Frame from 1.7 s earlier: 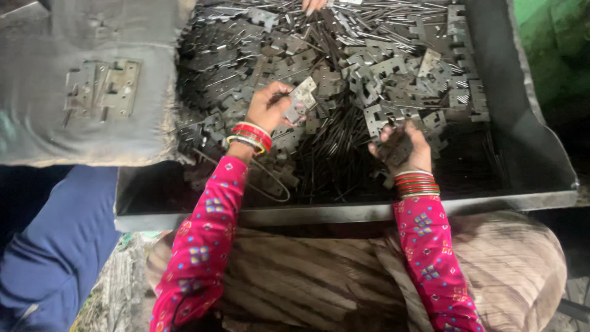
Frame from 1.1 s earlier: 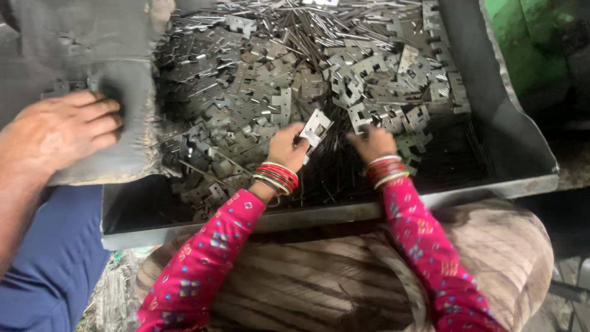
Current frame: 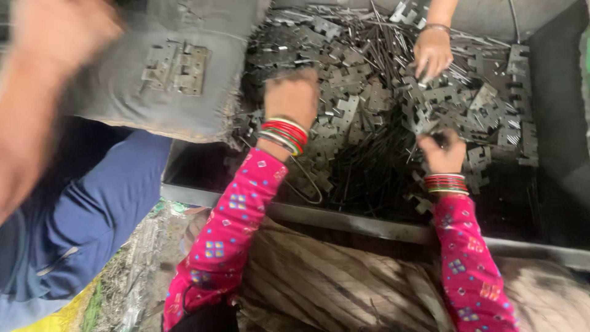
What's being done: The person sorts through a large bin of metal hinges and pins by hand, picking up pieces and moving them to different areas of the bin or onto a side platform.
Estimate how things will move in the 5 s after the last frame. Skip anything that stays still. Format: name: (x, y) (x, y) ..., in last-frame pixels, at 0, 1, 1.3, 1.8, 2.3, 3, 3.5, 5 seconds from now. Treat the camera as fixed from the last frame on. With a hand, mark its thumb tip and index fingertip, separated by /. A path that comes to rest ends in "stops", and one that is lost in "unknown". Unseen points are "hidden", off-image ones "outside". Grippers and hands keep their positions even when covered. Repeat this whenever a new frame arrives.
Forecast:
steel hinge leaf: hidden (341, 102) (345, 102) (365, 117) (293, 98) (189, 70) (189, 70) hidden
steel hinge leaf: (441, 140) (384, 156) (442, 163) (360, 120) (285, 98) (176, 66) (176, 66) hidden
thin steel hinge pin: hidden hidden (438, 150) hidden hidden (169, 79) (169, 79) hidden
steel hinge leaf: hidden hidden hidden hidden hidden (490, 157) (372, 149) (246, 37)
left hand: (311, 94)/(305, 84) (341, 91)/(345, 91) (341, 86)/(345, 93) (352, 134)/(352, 123) (221, 57)/(198, 36) (305, 124)/(303, 121) (318, 130)/(310, 114) (232, 64)/(225, 50)
right hand: (418, 139)/(433, 135) (370, 168)/(376, 147) (464, 142)/(452, 141) (388, 144)/(375, 151) (425, 149)/(446, 146) (487, 155)/(478, 149) (357, 155)/(372, 155) (438, 145)/(457, 146)

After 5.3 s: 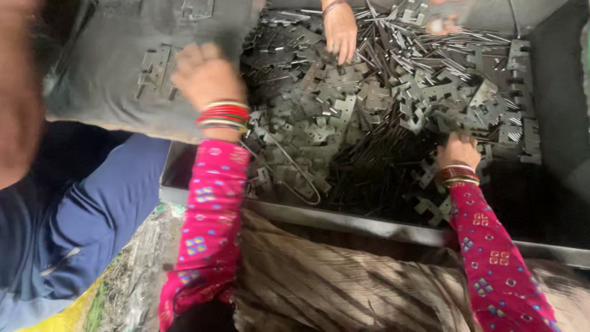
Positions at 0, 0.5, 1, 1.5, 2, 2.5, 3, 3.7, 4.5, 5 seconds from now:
steel hinge leaf: (229, 55) (202, 73) (202, 73) (202, 73) (202, 73) hidden hidden hidden hidden hidden
steel hinge leaf: hidden hidden (468, 134) (396, 155) (453, 170) (314, 84) hidden hidden hidden hidden
shiny steel hinge leaf: hidden hidden hidden (346, 123) (360, 112) (318, 82) hidden hidden hidden hidden
steel hinge leaf: hidden hidden hidden hidden hidden hidden hidden (425, 157) (417, 168) (252, 48)
left hand: (219, 65)/(211, 57) (327, 137)/(326, 139) (323, 140)/(320, 141) (346, 117)/(337, 110) (354, 102)/(355, 103) (312, 106)/(311, 95) (304, 91)/(300, 82) (327, 154)/(321, 147) (362, 131)/(354, 131) (242, 77)/(239, 72)
right hand: (438, 149)/(451, 142) (427, 156)/(442, 152) (487, 150)/(493, 140) (399, 156)/(398, 144) (463, 151)/(457, 148) (382, 172)/(396, 170) (389, 188)/(395, 171) (407, 164)/(400, 161) (418, 156)/(404, 152) (394, 183)/(413, 180)

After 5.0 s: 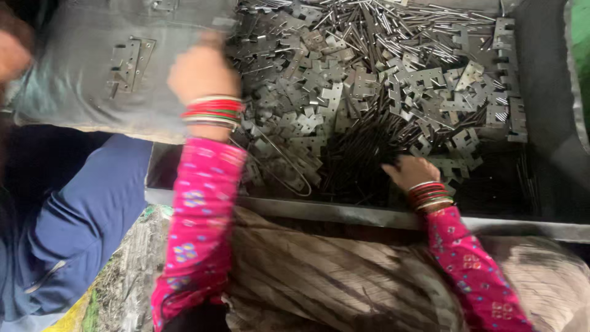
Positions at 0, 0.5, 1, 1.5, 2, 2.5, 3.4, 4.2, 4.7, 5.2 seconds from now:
steel hinge leaf: (221, 32) (150, 73) (150, 73) (150, 73) (150, 73) (150, 73) (150, 73) hidden hidden hidden
steel hinge leaf: hidden hidden (435, 145) (364, 161) (434, 143) (430, 144) (262, 40) (148, 79) stops
steel hinge leaf: hidden hidden hidden hidden (310, 98) (311, 98) (264, 38) (161, 83) stops
dark steel hinge leaf: hidden hidden hidden hidden hidden hidden hidden hidden (420, 145) (333, 155)
left hand: (215, 65)/(210, 59) (299, 98)/(296, 97) (316, 151)/(314, 145) (320, 138)/(317, 131) (317, 109)/(309, 104) (321, 109)/(315, 85) (252, 67)/(253, 42) (286, 72)/(279, 68) (307, 130)/(306, 127) (322, 118)/(316, 105)
right hand: (380, 166)/(399, 161) (385, 173)/(405, 168) (451, 125)/(430, 126) (357, 174)/(360, 161) (424, 136)/(420, 136) (414, 140)/(411, 143) (396, 153)/(409, 148) (417, 150)/(431, 144) (414, 130)/(407, 133) (344, 162)/(341, 154)

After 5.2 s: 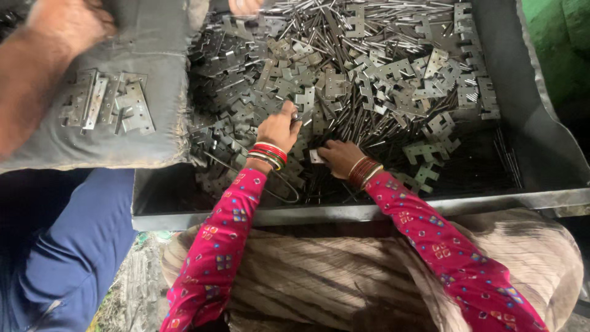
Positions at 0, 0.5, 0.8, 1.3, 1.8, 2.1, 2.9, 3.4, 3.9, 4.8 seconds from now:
steel hinge leaf: (294, 115) (300, 100) (304, 106) (307, 104) (309, 112) (153, 65) (127, 77) (110, 85) hidden hidden
dark steel hinge leaf: (317, 156) (347, 133) (317, 159) (399, 145) (304, 115) (148, 68) (119, 77) (101, 82) hidden hidden
steel hinge leaf: hidden hidden hidden hidden hidden hidden (286, 126) (286, 126) (307, 109) (209, 69)
steel hinge leaf: hidden hidden hidden hidden hidden hidden (381, 144) (449, 144) (372, 136) hidden
left hand: (300, 121)/(293, 109) (294, 108)/(286, 103) (298, 109)/(290, 104) (303, 99)/(303, 95) (300, 126)/(300, 112) (155, 93)/(144, 82) (279, 138)/(280, 138) (286, 142)/(285, 144) (306, 119)/(293, 105) (212, 90)/(210, 78)
right hand: (328, 162)/(324, 155) (344, 144)/(341, 133) (326, 158)/(322, 152) (419, 119)/(405, 125) (346, 150)/(362, 139) (403, 165)/(414, 152) (384, 149)/(386, 145) (486, 115)/(454, 114) (366, 145)/(371, 137) (334, 168)/(343, 152)

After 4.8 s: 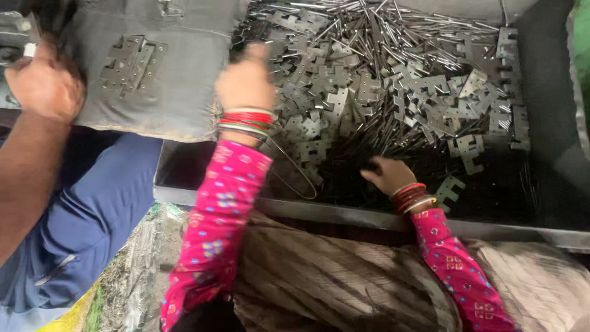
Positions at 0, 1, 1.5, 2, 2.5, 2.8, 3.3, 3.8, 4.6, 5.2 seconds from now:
steel hinge leaf: (261, 51) (183, 72) stops
shiny steel hinge leaf: hidden hidden (347, 109) (348, 107) (376, 139) (368, 132) (281, 64) (379, 148) hidden hidden
steel hinge leaf: hidden (496, 139) (376, 183) (383, 171) (409, 160) (363, 136) (274, 64) (373, 152) hidden hidden
left hand: (258, 73)/(258, 60) (318, 133)/(315, 131) (339, 117)/(333, 105) (340, 106)/(337, 101) (383, 147)/(376, 133) (363, 137)/(363, 120) (273, 78)/(270, 64) (365, 155)/(370, 144) (205, 80)/(206, 63) (181, 54)/(173, 46)
right hand: (362, 168)/(373, 153) (486, 155)/(495, 139) (383, 191)/(378, 180) (378, 179)/(379, 170) (421, 147)/(403, 145) (387, 179)/(400, 167) (422, 201)/(433, 192) (467, 158)/(450, 154) (362, 205)/(368, 192) (381, 208)/(378, 195)

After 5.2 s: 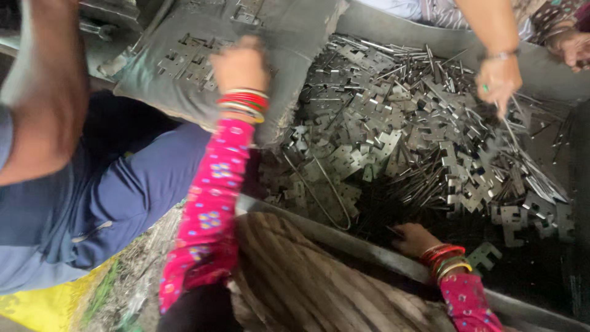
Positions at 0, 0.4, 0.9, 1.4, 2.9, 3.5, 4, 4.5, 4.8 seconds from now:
steel hinge leaf: hidden hidden (360, 149) (386, 141) (412, 153) (277, 23) (258, 48) hidden hidden
dark steel hinge leaf: hidden hidden (456, 200) (473, 220) (406, 156) (318, 93) (250, 44) hidden hidden
dark steel hinge leaf: hidden hidden hidden hidden hidden (416, 203) (419, 196) (417, 187) (415, 193)
left hand: (252, 62)/(248, 53) (358, 152)/(356, 152) (350, 159)/(347, 154) (383, 122)/(382, 117) (393, 161)/(404, 146) (269, 36)/(266, 32) (365, 132)/(359, 130) (353, 154)/(350, 149) (376, 175)/(374, 151)
right hand: (396, 244)/(395, 231) (400, 239)/(399, 224) (437, 203)/(436, 197) (488, 201)/(480, 199) (462, 191)/(453, 196) (407, 206)/(420, 204) (407, 196)/(423, 197) (410, 190)/(422, 190) (407, 198)/(415, 192)

